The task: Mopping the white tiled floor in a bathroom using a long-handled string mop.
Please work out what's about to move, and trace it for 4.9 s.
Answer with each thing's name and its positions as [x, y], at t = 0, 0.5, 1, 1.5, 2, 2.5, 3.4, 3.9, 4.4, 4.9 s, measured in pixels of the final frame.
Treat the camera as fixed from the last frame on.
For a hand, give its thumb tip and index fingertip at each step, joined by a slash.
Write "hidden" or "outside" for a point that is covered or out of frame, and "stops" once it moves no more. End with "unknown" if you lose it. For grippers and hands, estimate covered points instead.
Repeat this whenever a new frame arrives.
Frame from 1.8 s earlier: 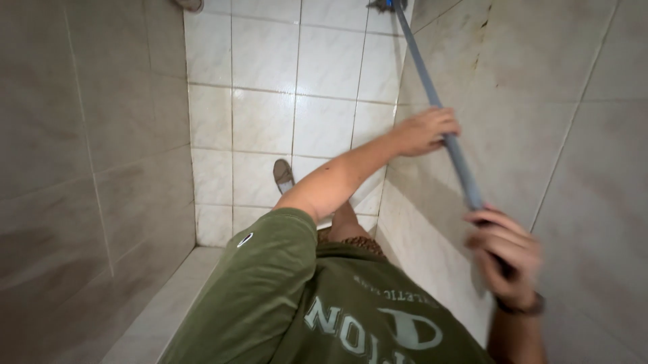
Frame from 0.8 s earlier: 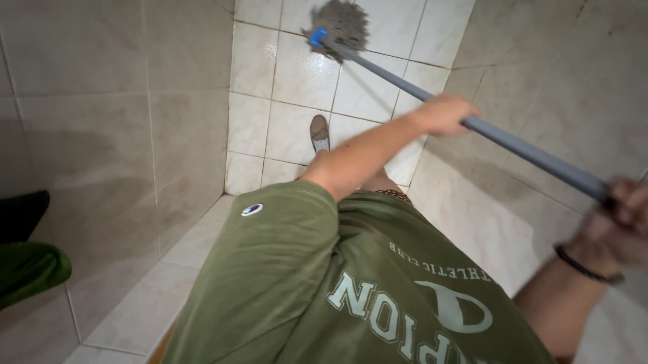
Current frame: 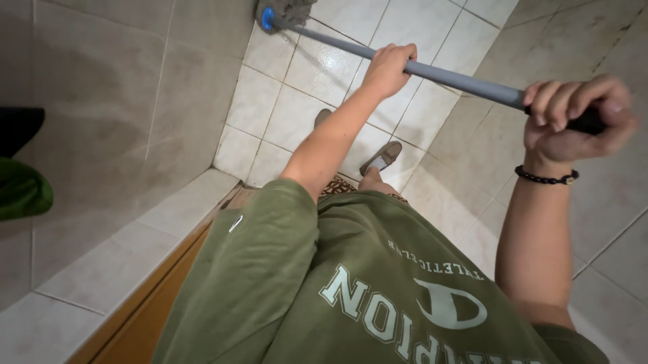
string mop with long grey handle: [362, 52] [304, 122] [291, 142] [377, 77] [430, 27] [372, 69] [404, 120] [503, 143] [475, 128] [393, 51]
left hand: [407, 71]/[412, 65] [351, 113]/[351, 99] [334, 126]/[336, 115] [441, 78]/[451, 67] [476, 53]/[489, 46] [427, 80]/[435, 73] [457, 150]/[478, 145] [551, 194]/[573, 197] [519, 178]/[532, 175] [428, 82]/[437, 72]
right hand: [616, 103]/[570, 119] [516, 39]/[482, 65] [450, 54]/[445, 81] outside outside outside/[636, 134] outside unknown

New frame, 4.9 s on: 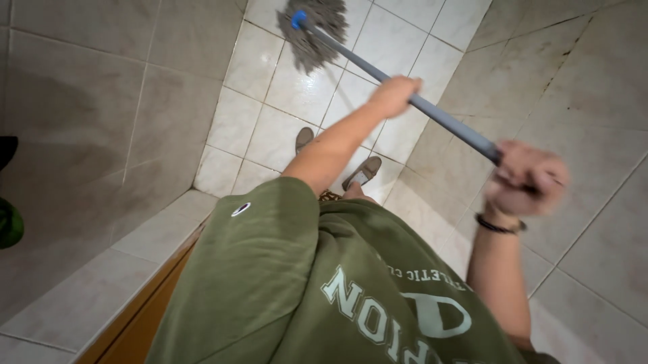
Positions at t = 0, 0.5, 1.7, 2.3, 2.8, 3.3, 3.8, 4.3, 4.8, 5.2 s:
string mop with long grey handle: [375, 73] [352, 55] [496, 139] [435, 28] [430, 66] [471, 164] [480, 175] [523, 124] [514, 65] [527, 10]
left hand: [407, 100]/[415, 91] [373, 83]/[379, 77] [505, 183]/[518, 178] [428, 75]/[439, 65] [433, 124]/[435, 122] [482, 233]/[474, 223] [461, 241]/[455, 228] [475, 182]/[475, 176] [455, 117]/[468, 114] [473, 65]/[492, 57]
right hand: [545, 172]/[533, 182] [485, 143]/[474, 154] outside/[588, 299] [522, 131]/[498, 141] [520, 193]/[494, 203] [638, 360]/[584, 357] outside [565, 262]/[558, 273] [472, 163]/[481, 175] [487, 74]/[493, 80]

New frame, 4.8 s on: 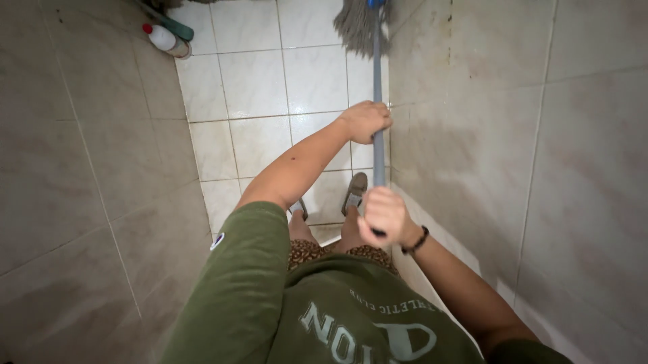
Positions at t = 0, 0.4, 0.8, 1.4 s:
string mop with long grey handle: [378, 89] [371, 28] [370, 90] [370, 189]
left hand: [372, 141]/[381, 132] [369, 82]/[380, 67] [378, 152]/[383, 143] [433, 242]/[417, 225]
right hand: [364, 215]/[377, 223] [356, 111]/[363, 115] [369, 201]/[379, 208] outside

